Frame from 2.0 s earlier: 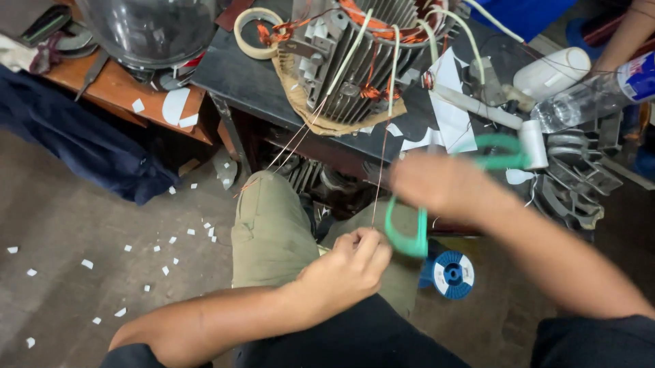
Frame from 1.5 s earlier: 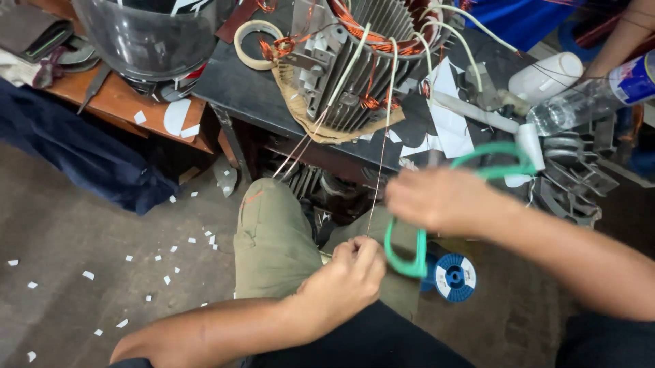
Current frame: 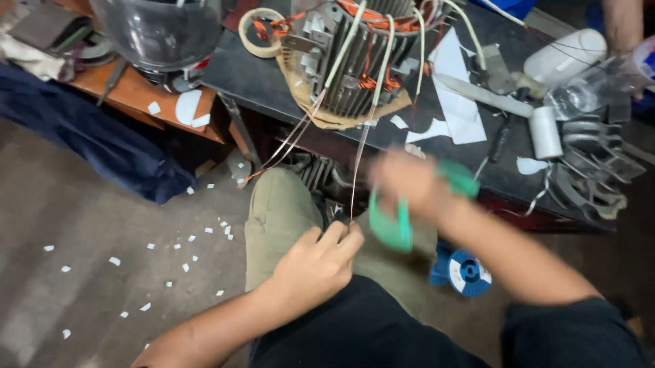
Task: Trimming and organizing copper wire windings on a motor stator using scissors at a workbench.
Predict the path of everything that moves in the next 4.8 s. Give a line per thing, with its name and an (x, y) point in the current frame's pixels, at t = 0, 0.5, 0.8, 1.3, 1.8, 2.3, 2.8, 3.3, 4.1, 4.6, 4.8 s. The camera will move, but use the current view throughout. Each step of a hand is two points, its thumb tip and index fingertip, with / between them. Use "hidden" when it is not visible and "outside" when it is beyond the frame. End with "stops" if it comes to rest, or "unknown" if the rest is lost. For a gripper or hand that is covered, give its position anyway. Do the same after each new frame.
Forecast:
green-handled scissors: (420, 194) (421, 191) (421, 181) (468, 168) (414, 177) (408, 186) (421, 214) (446, 147) (419, 210) (421, 166) (411, 219)
thin copper lead wire: (358, 164) (357, 171) (361, 162) (358, 175) (343, 171) (353, 167) (362, 163) (370, 170) (362, 163) (361, 173) (361, 162)
left hand: (343, 246)/(346, 240) (342, 247)/(342, 243) (343, 251)/(342, 249) (348, 254)/(350, 245) (315, 245)/(331, 237) (334, 198)/(366, 173) (366, 231)/(362, 224) (365, 229)/(354, 234) (358, 237)/(351, 233) (357, 240)/(348, 242) (355, 242)/(348, 241)
right hand: (388, 175)/(378, 177) (379, 174)/(377, 173) (379, 164)/(384, 168) (428, 138)/(428, 133) (385, 178)/(389, 155) (379, 179)/(381, 158) (375, 210)/(374, 201) (403, 131)/(400, 135) (370, 208)/(368, 201) (383, 166)/(372, 159) (368, 210)/(366, 205)

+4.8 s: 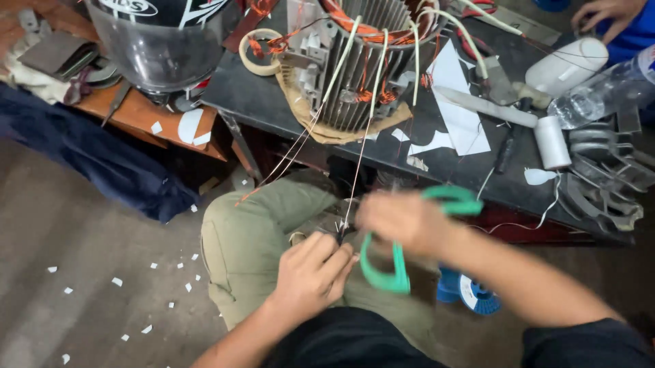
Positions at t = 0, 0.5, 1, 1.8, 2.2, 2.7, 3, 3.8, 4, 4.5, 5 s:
green-handled scissors: (412, 230) (426, 243) (423, 180) (533, 96) (508, 148) (405, 223) (415, 227) (496, 243) (438, 186) (441, 182) (444, 174)
thin copper lead wire: (358, 172) (353, 181) (353, 158) hidden hidden (374, 156) (353, 163) (377, 163) (367, 170) (367, 170) (365, 177)
left hand: (353, 255)/(346, 254) (345, 264)/(342, 259) (271, 222)/(281, 216) outside (463, 14)/(453, 17) (374, 193)/(365, 158) (307, 234)/(330, 233) (379, 230)/(371, 225) (369, 233)/(360, 234) (365, 238)/(350, 244) (361, 246)/(352, 244)
right hand: (367, 221)/(364, 216) (385, 210)/(384, 208) (383, 174)/(381, 155) (527, 50)/(492, 21) (497, 127)/(468, 94) (368, 216)/(371, 187) (382, 212)/(389, 185) (451, 201)/(450, 197) (390, 170)/(386, 174) (396, 157)/(389, 163) (404, 154)/(401, 162)

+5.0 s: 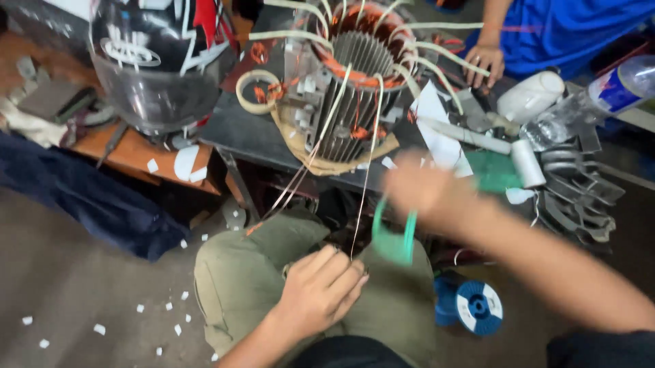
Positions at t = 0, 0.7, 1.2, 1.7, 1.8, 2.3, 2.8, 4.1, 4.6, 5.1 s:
green-handled scissors: (435, 199) (412, 268) (400, 286) (406, 216) (413, 211) (432, 227) (422, 250) outside (624, 128) (549, 18)
thin copper lead wire: (362, 204) (357, 203) (346, 207) (342, 185) stops
thin copper lead wire: hidden hidden hidden hidden hidden (395, 193) (387, 186) (358, 197) (362, 195) (377, 204)
left hand: (364, 271)/(354, 270) (357, 283)/(347, 284) (354, 286)/(347, 288) (235, 303)/(239, 301) (224, 191)/(236, 207) (383, 156)/(384, 150) (378, 157)/(377, 161) (364, 242)/(367, 248) (368, 254)/(372, 256) (389, 272)/(387, 259)
right hand: (397, 182)/(395, 190) (375, 250)/(366, 254) (358, 246)/(366, 250) (376, 209)/(371, 195) (379, 211)/(369, 194) (396, 236)/(389, 233) (383, 252)/(378, 257) (617, 139)/(615, 146) unknown

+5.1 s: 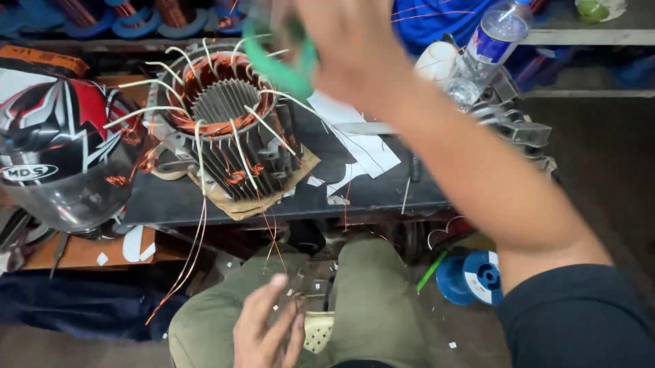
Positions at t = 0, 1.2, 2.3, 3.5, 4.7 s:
green-handled scissors: (281, 51) (330, 266) (316, 240) (315, 282) (289, 220)
thin copper lead wire: (276, 245) (275, 229) (268, 255) (275, 249) (250, 260)
left hand: (299, 312)/(298, 298) (272, 330)/(285, 317) (257, 338)/(269, 329) (275, 327)/(275, 314) (242, 342)/(263, 356)
right hand: (264, 81)/(272, 67) (291, 270)/(286, 267) (279, 236)/(276, 234) (282, 271)/(270, 274) (259, 208)/(271, 211)

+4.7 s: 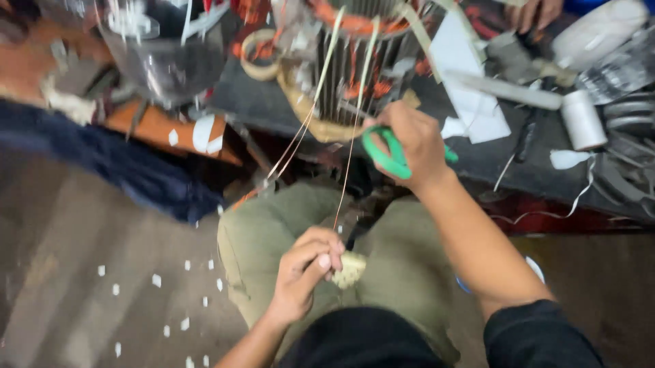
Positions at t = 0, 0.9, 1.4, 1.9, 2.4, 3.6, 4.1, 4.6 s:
green-handled scissors: (399, 151) (423, 209) (422, 172) (426, 195) (410, 173) (393, 183) (397, 213) (410, 182)
left hand: (327, 253)/(338, 272) (344, 267)/(343, 257) (344, 264)/(347, 257) (349, 270)/(342, 267) (347, 267)/(343, 259) (317, 243)/(330, 254) (326, 253)/(337, 269) (343, 259)/(335, 262)
right hand: (371, 127)/(383, 135) (390, 182)/(403, 186) (393, 165)/(390, 166) (391, 176)/(395, 170) (382, 168)/(384, 159) (359, 165)/(366, 162) (363, 186)/(371, 194) (383, 168)/(375, 164)

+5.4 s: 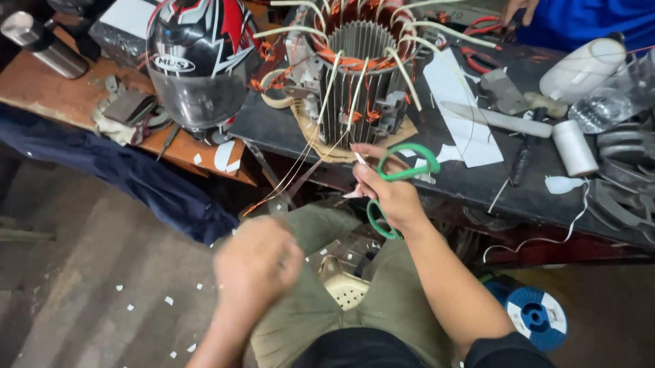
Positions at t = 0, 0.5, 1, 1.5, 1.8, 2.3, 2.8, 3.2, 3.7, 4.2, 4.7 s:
green-handled scissors: (392, 184) (403, 195) (409, 233) (386, 234) (378, 233) (377, 236) (382, 239) (384, 238) (379, 234) (376, 240) (400, 201)
thin copper lead wire: (302, 179) (290, 126) hidden hidden hidden hidden hidden hidden hidden hidden hidden
left hand: (286, 232)/(279, 246) (228, 165)/(233, 168) (348, 229)/(344, 221) (334, 232)/(331, 225) (324, 235)/(315, 226) (320, 233)/(311, 226) (322, 232)/(320, 222) (327, 233)/(324, 221) (319, 232)/(318, 221) (322, 235)/(320, 224) (333, 236)/(332, 227)
right hand: (360, 167)/(353, 150) (369, 182)/(361, 163) (368, 209)/(370, 200) (348, 228)/(356, 221) (345, 222)/(351, 219) (347, 218)/(350, 220) (350, 222)/(353, 222) (353, 221)/(354, 222) (351, 225)/(343, 222) (340, 226)/(350, 231) (365, 189)/(365, 184)

